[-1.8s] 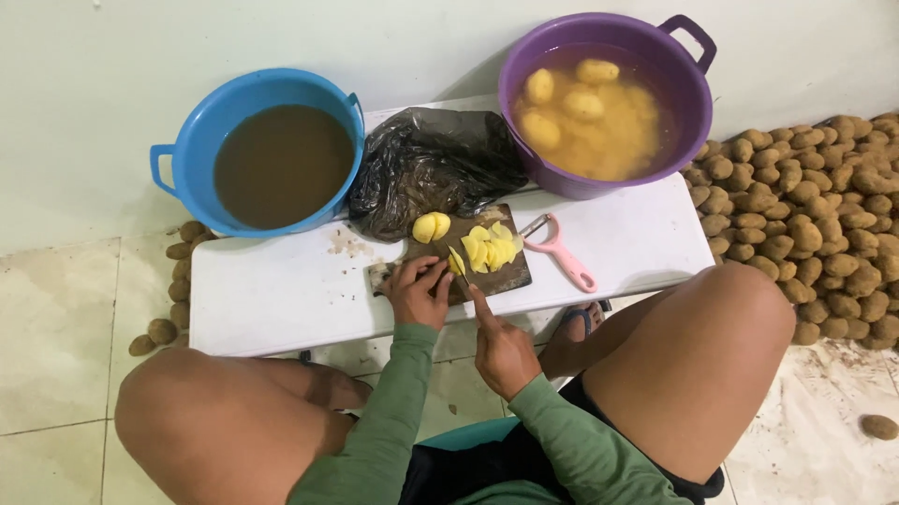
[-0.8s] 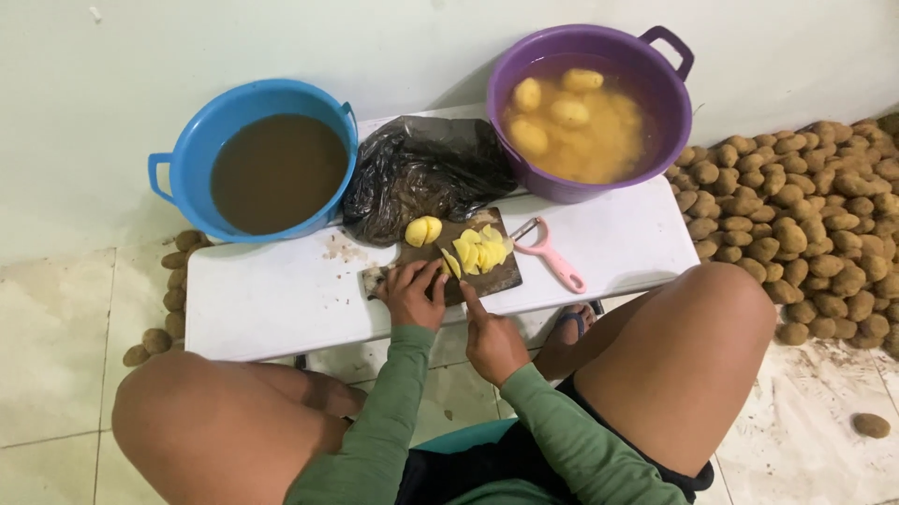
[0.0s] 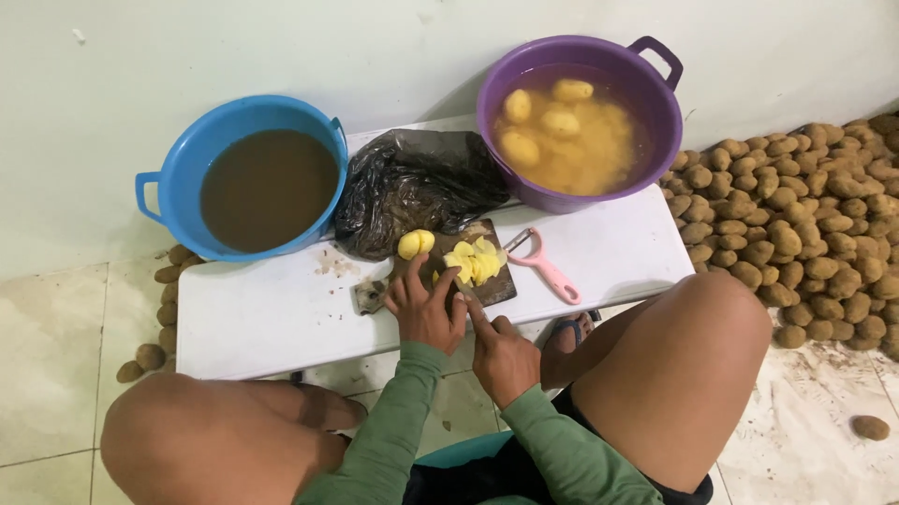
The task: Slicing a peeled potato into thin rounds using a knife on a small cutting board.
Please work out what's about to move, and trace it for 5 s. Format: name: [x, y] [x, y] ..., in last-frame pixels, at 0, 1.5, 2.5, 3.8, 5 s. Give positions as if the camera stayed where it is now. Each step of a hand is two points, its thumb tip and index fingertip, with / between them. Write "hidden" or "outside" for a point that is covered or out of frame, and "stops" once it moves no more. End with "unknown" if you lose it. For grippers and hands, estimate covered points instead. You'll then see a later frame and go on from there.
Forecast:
kitchen knife: [468, 295] [454, 292] stops
left hand: [459, 295]/[460, 270] [438, 292]/[436, 277] stops
right hand: [484, 329]/[468, 297] [476, 347]/[469, 303] [465, 347]/[457, 301] stops

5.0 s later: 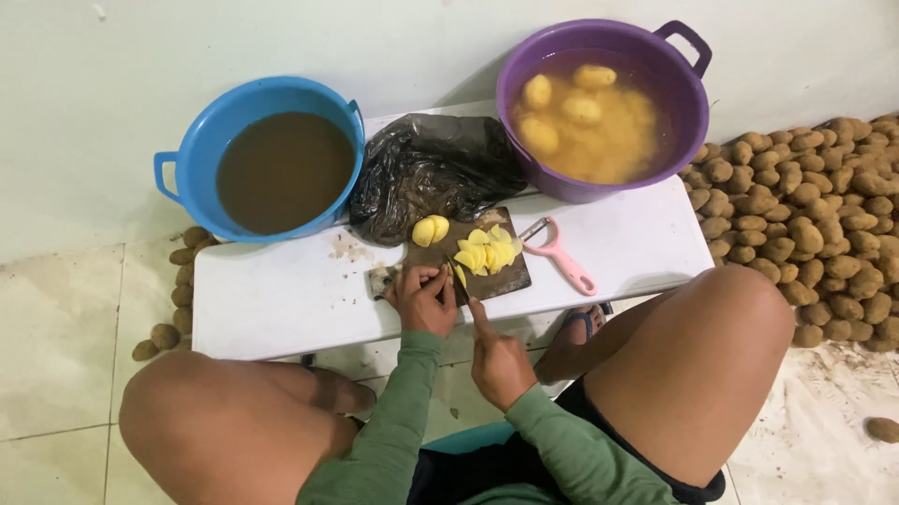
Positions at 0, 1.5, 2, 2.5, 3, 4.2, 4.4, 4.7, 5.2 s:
kitchen knife: [462, 286] [474, 281] [498, 290] [501, 295] [500, 294] [464, 285] stops
peeled potato half: [423, 233] [423, 233] [423, 233] [425, 234] [425, 241] [440, 277] stops
left hand: [448, 277]/[450, 272] [458, 278]/[451, 270] [484, 262]/[458, 250] [427, 253]/[420, 236] [429, 251]/[418, 229] [447, 288]/[439, 269] [443, 288]/[441, 265] [444, 289]/[443, 266] [444, 277]/[448, 252]
right hand: [481, 338]/[474, 296] [493, 325]/[478, 286] [525, 345]/[501, 305] [517, 345]/[511, 305] [512, 340]/[512, 301] [484, 346]/[478, 299] [481, 344]/[480, 297] [479, 345]/[478, 296] [476, 342]/[467, 294]

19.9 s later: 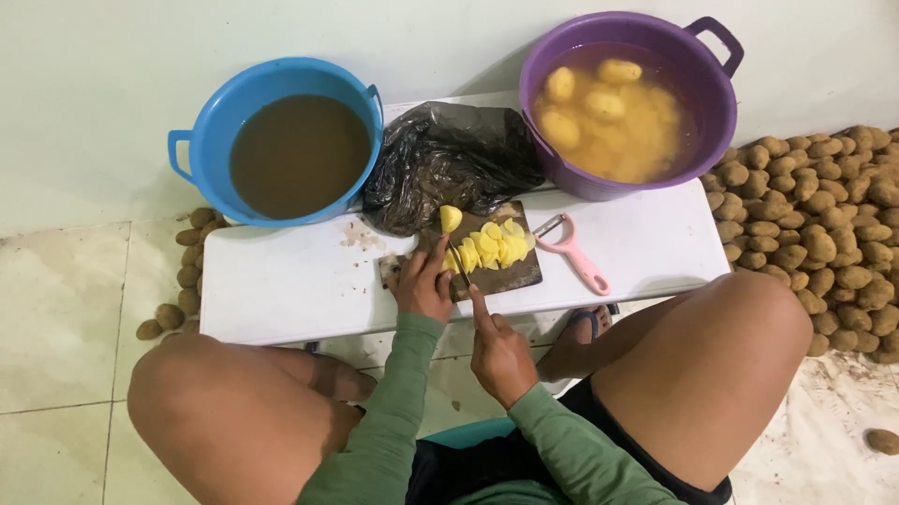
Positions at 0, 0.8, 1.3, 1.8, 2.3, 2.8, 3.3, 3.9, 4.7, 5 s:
kitchen knife: [465, 275] [461, 276] [480, 276] [493, 281] [490, 290] [473, 283] [465, 274] stops
left hand: [449, 268]/[445, 234] [452, 271]/[448, 237] [452, 273]/[453, 241] [472, 280]/[487, 254] [475, 276]/[483, 245] [445, 281]/[444, 258] [448, 271]/[445, 254] [444, 270]/[447, 237] stops
right hand: [483, 328]/[473, 285] [479, 329]/[470, 284] [502, 329]/[494, 283] [508, 321]/[493, 289] [511, 346]/[501, 306] [490, 338]/[492, 296] [489, 332]/[477, 288] stops

